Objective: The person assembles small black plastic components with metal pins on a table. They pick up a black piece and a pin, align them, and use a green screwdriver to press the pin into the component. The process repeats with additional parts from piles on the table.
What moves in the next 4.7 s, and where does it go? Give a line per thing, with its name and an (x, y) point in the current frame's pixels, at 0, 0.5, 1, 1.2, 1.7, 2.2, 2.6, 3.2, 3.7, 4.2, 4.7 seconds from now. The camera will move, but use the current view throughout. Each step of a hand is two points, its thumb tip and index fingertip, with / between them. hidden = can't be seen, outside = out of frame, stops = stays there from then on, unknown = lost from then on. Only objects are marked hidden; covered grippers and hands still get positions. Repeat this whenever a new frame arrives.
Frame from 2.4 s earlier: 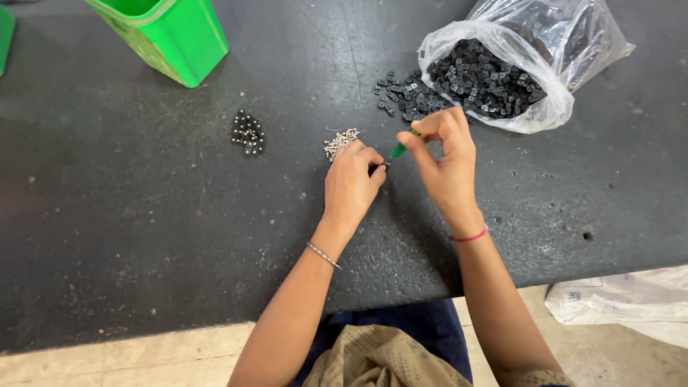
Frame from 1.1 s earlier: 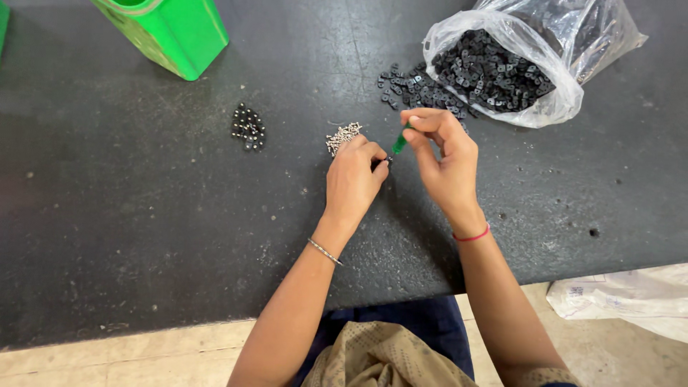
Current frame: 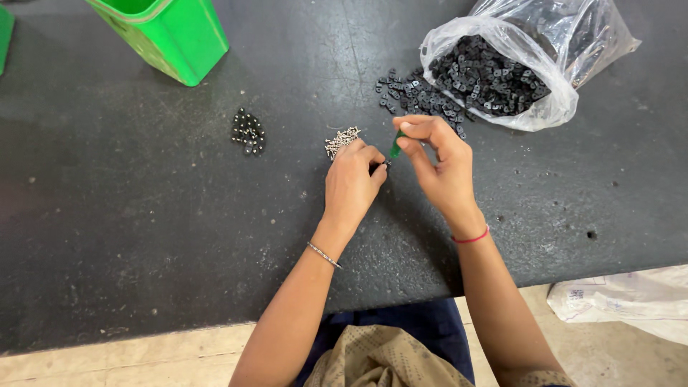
green screwdriver: (398, 144) (403, 142) (464, 162) (484, 169) stops
black plastic piece with metal pin: (385, 163) (385, 163) (390, 155) (302, 115) hidden hidden hidden hidden hidden hidden hidden
small black plastic piece: hidden hidden hidden hidden hidden (397, 106) (394, 109) (377, 131) (363, 149) (367, 152) hidden
left hand: (383, 167)/(378, 163) (382, 167)/(379, 162) (381, 151)/(375, 147) (311, 123)/(307, 120) (261, 98)/(232, 77) (298, 106)/(278, 88) (371, 138)/(370, 116) (344, 132)/(343, 122) (341, 132)/(341, 122) (340, 133)/(341, 124) (369, 148)/(368, 140)
right hand: (400, 138)/(410, 132) (407, 130)/(421, 124) (467, 138)/(470, 126) (463, 169)/(459, 154) (454, 115)/(454, 105) (387, 104)/(396, 95) (392, 103)/(395, 102) (376, 146)/(374, 138) (363, 155)/(363, 144) (371, 156)/(368, 145) (401, 132)/(400, 126)

